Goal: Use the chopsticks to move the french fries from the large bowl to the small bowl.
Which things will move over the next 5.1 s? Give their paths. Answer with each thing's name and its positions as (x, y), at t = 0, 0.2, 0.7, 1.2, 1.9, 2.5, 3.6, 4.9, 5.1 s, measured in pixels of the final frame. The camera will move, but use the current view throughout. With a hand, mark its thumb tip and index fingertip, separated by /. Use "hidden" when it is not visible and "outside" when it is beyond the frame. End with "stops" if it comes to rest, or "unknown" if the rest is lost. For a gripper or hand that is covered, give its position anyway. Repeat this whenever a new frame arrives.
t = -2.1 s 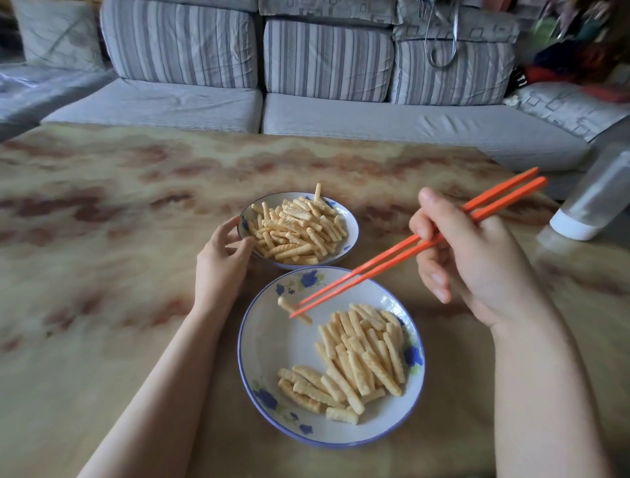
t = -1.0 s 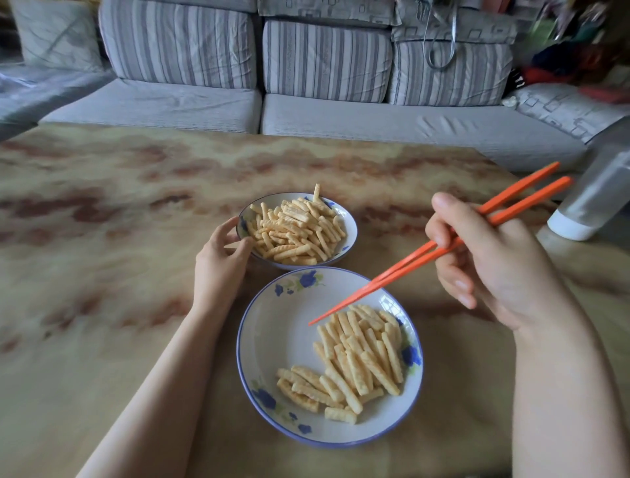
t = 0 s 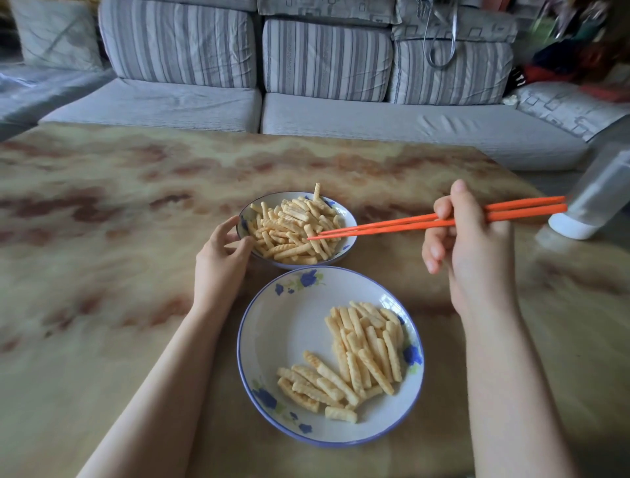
orange chopsticks: (437, 221) (420, 226) (444, 224) (457, 254) (448, 221) (449, 219) (456, 221) (443, 271) (439, 251)
pale french fry: (334, 329) (334, 329) (334, 329) (334, 328) (316, 234) (312, 235) hidden hidden hidden
pale french fry: hidden hidden hidden hidden (335, 310) (335, 310) (317, 242) hidden hidden
pale french fry: hidden hidden hidden hidden (337, 360) (337, 360) (337, 360) (338, 361) (323, 328)
right hand: (457, 185)/(447, 218) (436, 193)/(421, 224) (463, 182)/(451, 219) (458, 199)/(460, 248) (477, 181)/(462, 214) (467, 183)/(447, 217) (470, 180)/(458, 218) (440, 216)/(451, 265) (446, 195)/(452, 244)

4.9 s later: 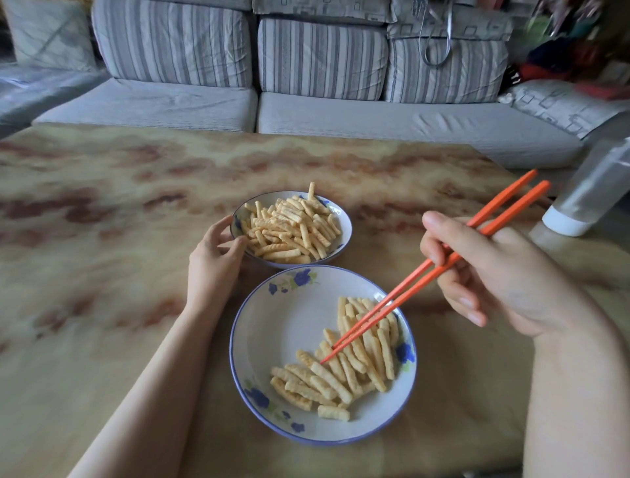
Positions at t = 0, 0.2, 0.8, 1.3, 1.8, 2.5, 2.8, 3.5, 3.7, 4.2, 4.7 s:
orange chopsticks: (433, 268) (430, 248) (406, 219) (415, 221) (435, 255) (432, 219) (400, 222) (437, 245) (426, 245) (446, 218) (425, 219)
pale french fry: (332, 360) (316, 327) (300, 234) (286, 241) (286, 241) (286, 241) (286, 241) hidden hidden hidden hidden
pale french fry: hidden hidden (325, 327) (325, 327) (325, 330) (303, 238) (299, 239) stops
pale french fry: hidden hidden (332, 305) (332, 305) (332, 305) (332, 305) (332, 305) (332, 305) (321, 305) (326, 225) (322, 226)
right hand: (430, 214)/(441, 262) (437, 192)/(442, 241) (424, 185)/(405, 217) (429, 180)/(413, 219) (431, 204)/(437, 251) (454, 179)/(440, 213) (413, 187)/(393, 223) (434, 200)/(432, 242) (428, 197)/(426, 242) (466, 184)/(451, 216) (442, 183)/(421, 217)

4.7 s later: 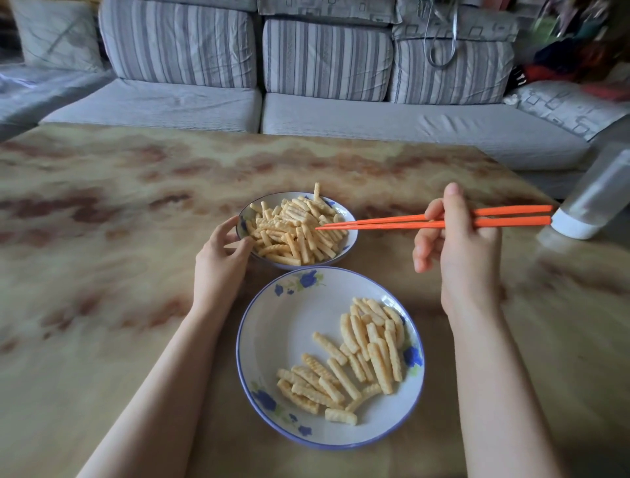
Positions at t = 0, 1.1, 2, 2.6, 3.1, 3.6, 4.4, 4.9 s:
orange chopsticks: (434, 222) (443, 220) (445, 231) (429, 247) (419, 217) (424, 214) (412, 275) (435, 214)
pale french fry: (330, 348) (307, 246) hidden hidden hidden hidden hidden hidden
curved french fry: (348, 332) (348, 332) (348, 332) (313, 311) (308, 210) hidden hidden hidden
pale french fry: (320, 370) (320, 370) (320, 370) (320, 370) (320, 370) (320, 370) (315, 367) (309, 224)
right hand: (451, 186)/(430, 220) (464, 178)/(456, 213) (458, 182)/(448, 225) (440, 194)/(439, 238) (442, 186)/(420, 214) (444, 181)/(421, 214) (408, 220)/(419, 266) (455, 176)/(440, 211)

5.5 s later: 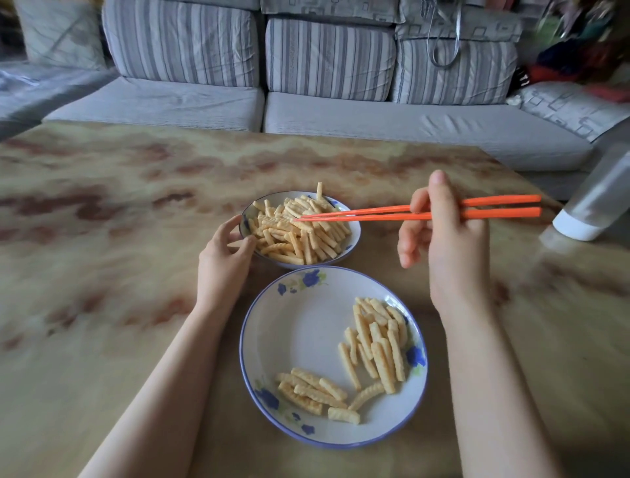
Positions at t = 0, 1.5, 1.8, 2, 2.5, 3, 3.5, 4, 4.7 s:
orange chopsticks: (418, 213) (396, 218) (401, 215) (416, 226) (403, 277) (405, 244) (384, 224) (418, 241) (405, 292)
pale french fry: (308, 377) (290, 224) hidden hidden hidden hidden hidden hidden hidden
pale french fry: hidden (301, 381) (301, 381) (301, 381) (301, 381) (282, 317) (281, 242) hidden hidden
right hand: (435, 176)/(415, 213) (413, 184)/(392, 217) (417, 180)/(396, 215) (428, 178)/(423, 224) (401, 223)/(416, 271) (414, 188)/(419, 240) (396, 189)/(381, 225) (422, 188)/(422, 238) (398, 236)/(418, 284)

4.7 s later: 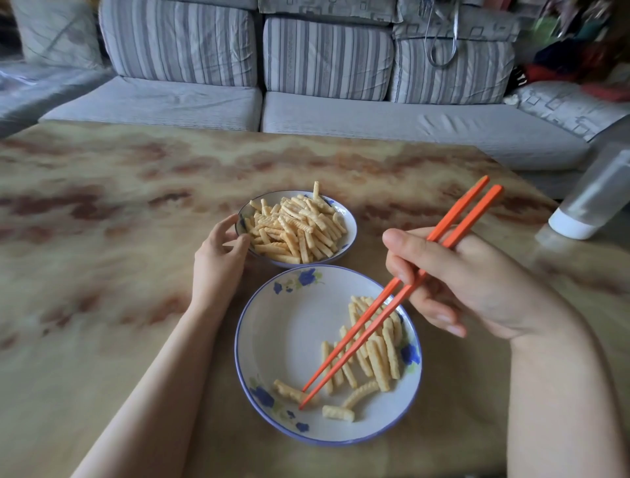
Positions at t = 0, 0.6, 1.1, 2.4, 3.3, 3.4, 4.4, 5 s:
orange chopsticks: (398, 290) (436, 222) (432, 222) (431, 239) (450, 224) (448, 240) (450, 224) (442, 218)
crinkled french fry: (294, 393) (292, 261) hidden hidden hidden hidden hidden hidden
long french fry: (327, 368) (327, 368) (327, 368) (303, 308) hidden hidden hidden hidden
short french fry: (337, 373) (337, 373) (337, 373) (337, 373) (337, 373) (337, 373) (309, 268) hidden
right hand: (390, 234)/(410, 282) (449, 174)/(447, 218) (442, 189)/(424, 225) (437, 185)/(441, 237) (461, 180)/(450, 223) (454, 189)/(457, 236) (458, 173)/(454, 221) (453, 178)/(437, 220)

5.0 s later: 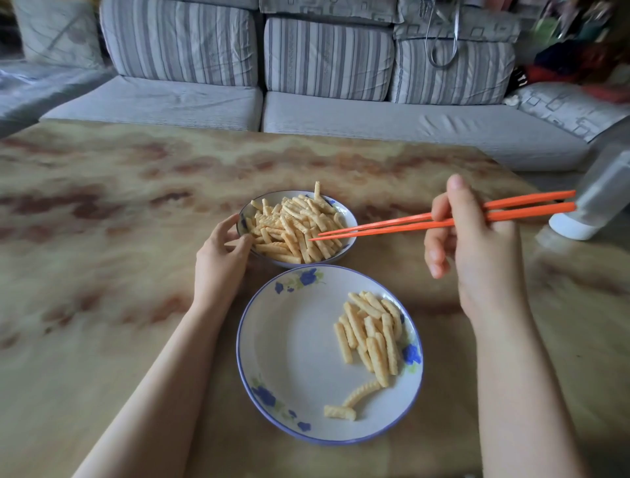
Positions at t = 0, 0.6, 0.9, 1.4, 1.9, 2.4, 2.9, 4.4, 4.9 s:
orange chopsticks: (444, 219) (463, 254) (442, 251) (426, 210) (411, 212) (462, 238) (451, 222) (467, 242) (447, 253)
pale french fry: (343, 342) (345, 342) (331, 333) (316, 204) hidden hidden hidden hidden hidden
pale french fry: hidden hidden hidden (344, 322) (344, 322) (344, 322) (316, 265) hidden hidden
right hand: (455, 179)/(438, 220) (450, 204)/(463, 257) (435, 198)/(443, 252) (441, 179)/(422, 213) (423, 178)/(405, 214) (447, 190)/(453, 242) (457, 172)/(450, 221) (450, 193)/(460, 247) (432, 203)/(444, 254)

